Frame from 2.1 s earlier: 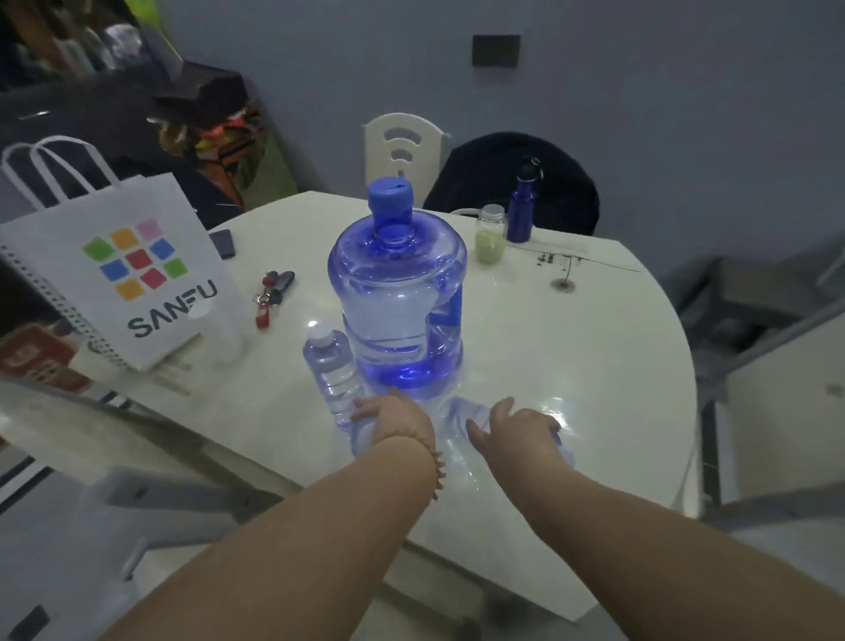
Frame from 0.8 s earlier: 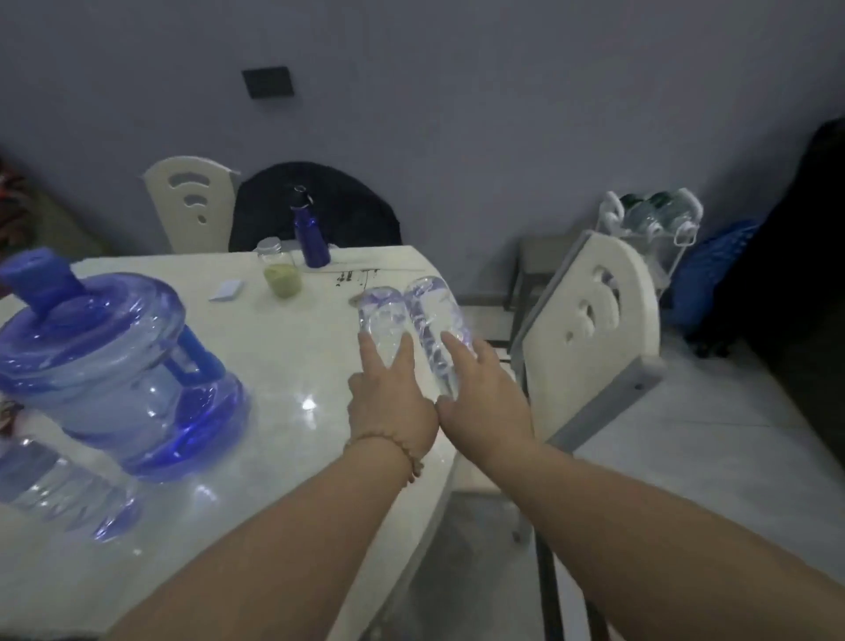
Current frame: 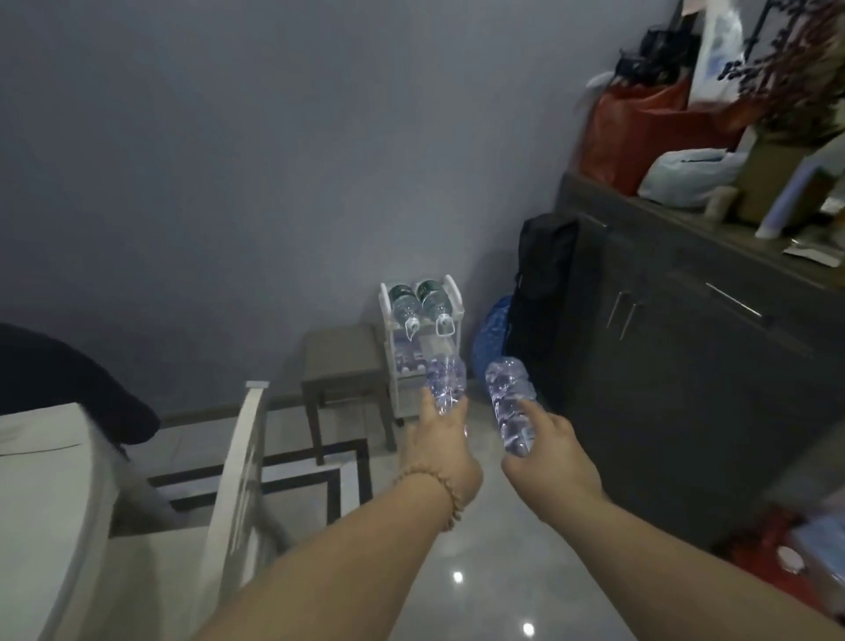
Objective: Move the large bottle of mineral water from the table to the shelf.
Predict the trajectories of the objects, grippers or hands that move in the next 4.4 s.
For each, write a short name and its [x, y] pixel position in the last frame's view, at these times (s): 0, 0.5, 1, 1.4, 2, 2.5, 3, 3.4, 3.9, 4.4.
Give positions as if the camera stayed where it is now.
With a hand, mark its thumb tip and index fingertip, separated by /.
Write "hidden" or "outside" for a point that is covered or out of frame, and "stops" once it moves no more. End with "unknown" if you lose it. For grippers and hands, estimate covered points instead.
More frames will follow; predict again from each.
small clear water bottle: [448, 386] [464, 339] [445, 345] [431, 349] [429, 348] [429, 349] [429, 350] [430, 351] hidden hidden
small clear water bottle: [511, 402] [495, 345] [466, 347] [449, 354] [442, 342] [442, 344] [441, 347] [441, 346] hidden hidden
left hand: [462, 457]/[466, 390] [480, 370]/[475, 343] [461, 363]/[449, 344] [442, 358]/[434, 346] [437, 342]/[431, 338] unknown
right hand: [514, 452]/[519, 395] [501, 368]/[500, 340] [469, 363]/[468, 346] [450, 366]/[452, 352] [440, 354]/[441, 347] unknown

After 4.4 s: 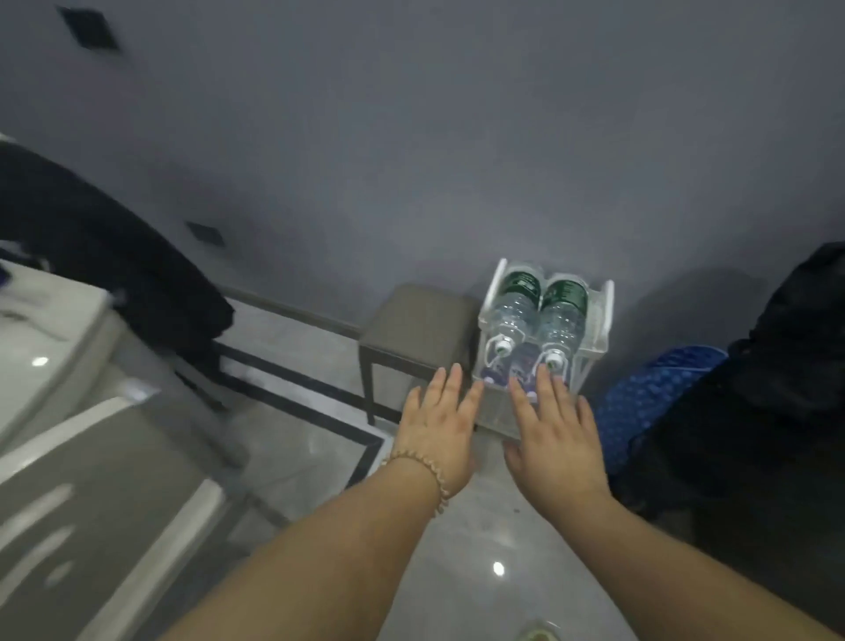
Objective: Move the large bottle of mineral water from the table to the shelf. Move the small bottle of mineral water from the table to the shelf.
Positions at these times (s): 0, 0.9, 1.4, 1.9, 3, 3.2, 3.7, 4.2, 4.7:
small water bottle with white label: hidden outside outside outside hidden hidden hidden [404, 441] [514, 308]

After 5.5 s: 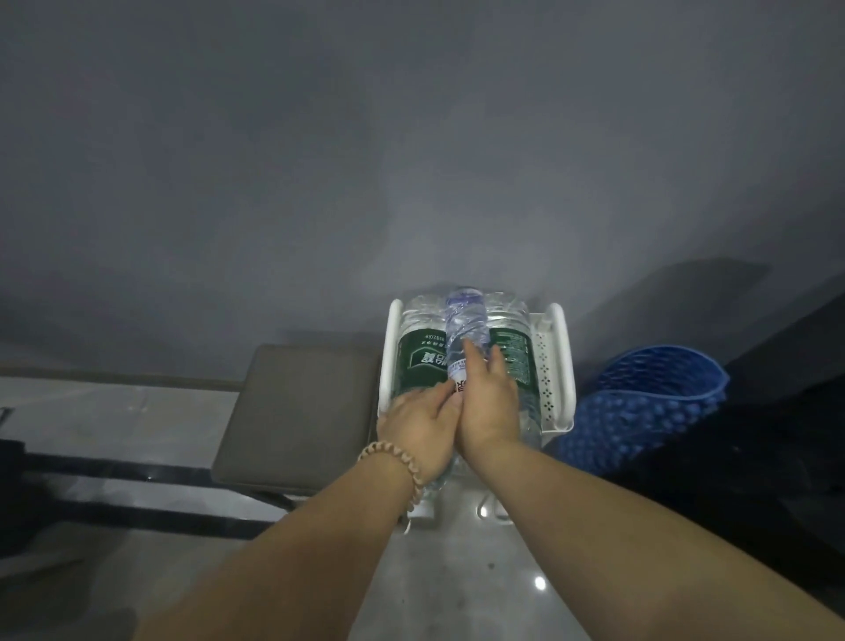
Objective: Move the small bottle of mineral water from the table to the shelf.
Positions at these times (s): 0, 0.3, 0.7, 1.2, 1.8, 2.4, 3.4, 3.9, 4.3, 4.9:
small water bottle with white label: [466, 341] [466, 335] [468, 335] [471, 346] [475, 352] [473, 359] [473, 359] [473, 359] hidden hidden
left hand: [455, 388]/[453, 374] [450, 379]/[451, 365] [451, 381]/[452, 365] [460, 409]/[450, 381] [468, 422]/[457, 386] [475, 439]/[452, 360] unknown
right hand: [463, 382]/[468, 337] [461, 380]/[468, 332] [464, 377]/[471, 327] [467, 412]/[470, 351] [470, 416]/[484, 355] [502, 441]/[526, 356] unknown

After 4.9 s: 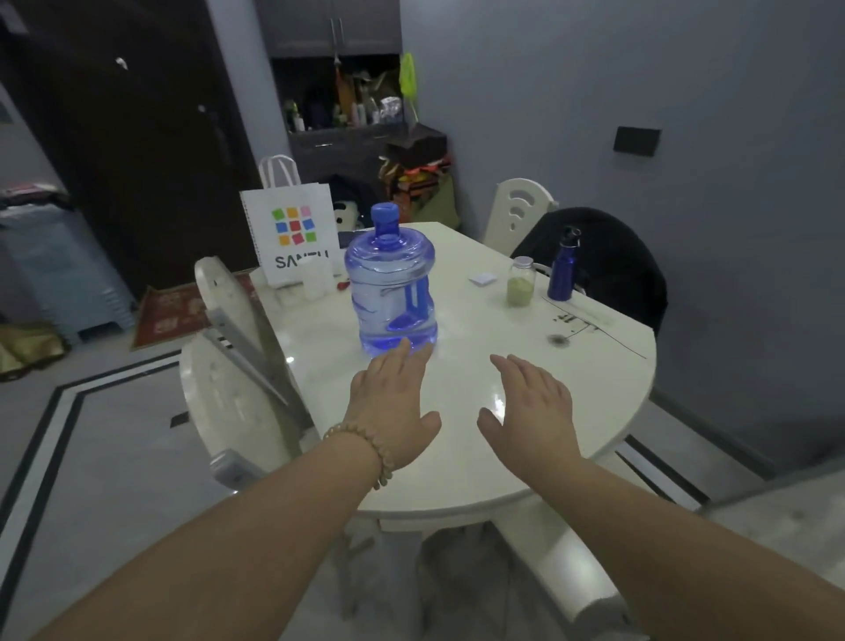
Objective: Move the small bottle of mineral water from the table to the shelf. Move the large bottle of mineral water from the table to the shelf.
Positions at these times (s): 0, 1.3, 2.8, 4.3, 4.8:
large blue water jug: [392, 284] [386, 285] [447, 356] stops
left hand: [439, 403]/[425, 337] [400, 237]/[404, 201] [465, 302]/[467, 253] [475, 312]/[472, 258] [472, 304]/[463, 274]
right hand: [483, 406]/[496, 354] [406, 292]/[393, 240] [459, 366]/[470, 298] [470, 357]/[518, 327] [491, 343]/[487, 341]

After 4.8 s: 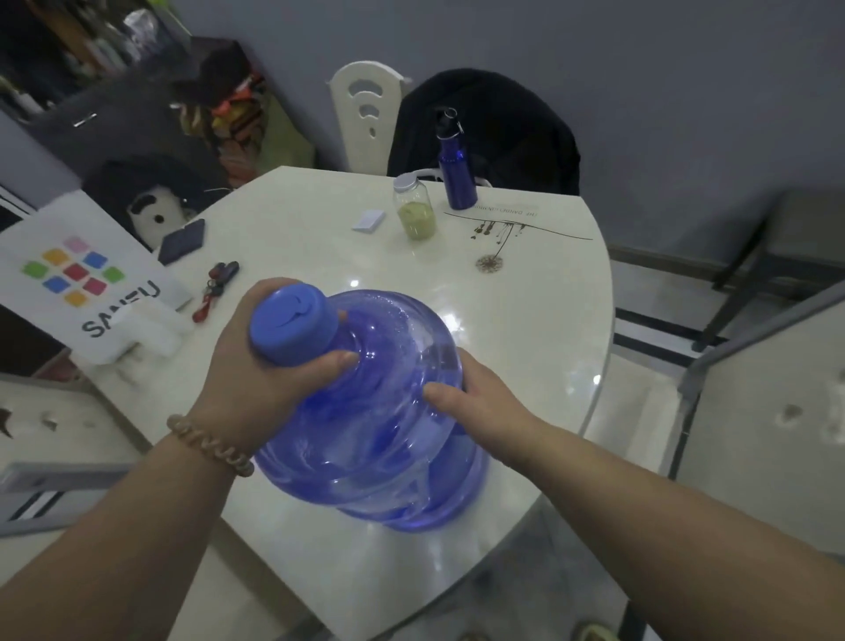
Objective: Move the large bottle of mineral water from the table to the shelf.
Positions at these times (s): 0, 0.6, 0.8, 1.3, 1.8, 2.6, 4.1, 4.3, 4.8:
large blue water jug: [370, 410] [357, 441] [353, 454] [329, 501] outside hidden outside outside outside
left hand: [354, 358]/[315, 296] [343, 391]/[319, 318] [343, 409]/[326, 326] [326, 485]/[317, 366] unknown
right hand: [417, 391]/[409, 362] [389, 438]/[423, 341] [370, 480]/[447, 349] [356, 558]/[462, 391] unknown

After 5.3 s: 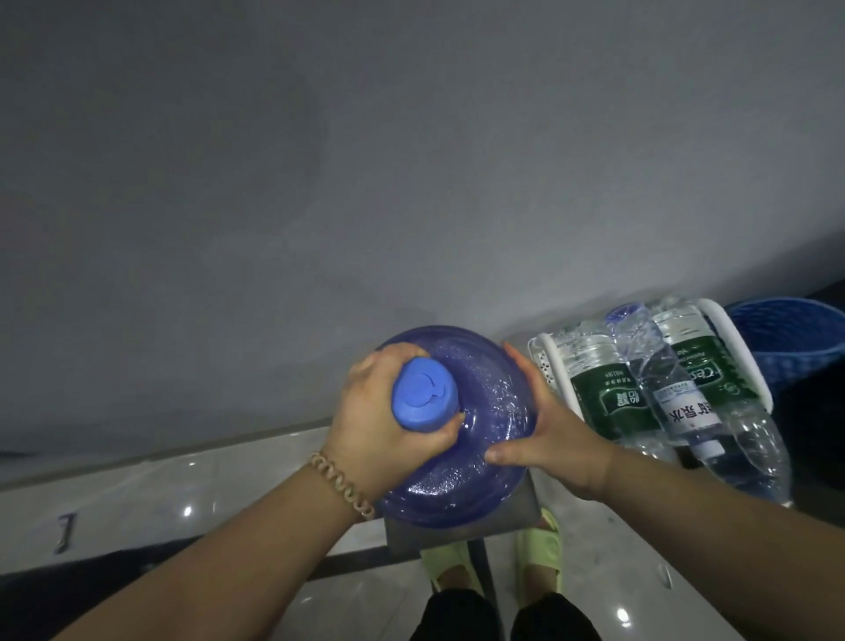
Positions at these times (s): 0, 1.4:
large blue water jug: [452, 426] [476, 453]
left hand: [462, 417]/[432, 357] [496, 465]/[456, 409]
right hand: [483, 465]/[496, 350] [503, 489]/[518, 384]

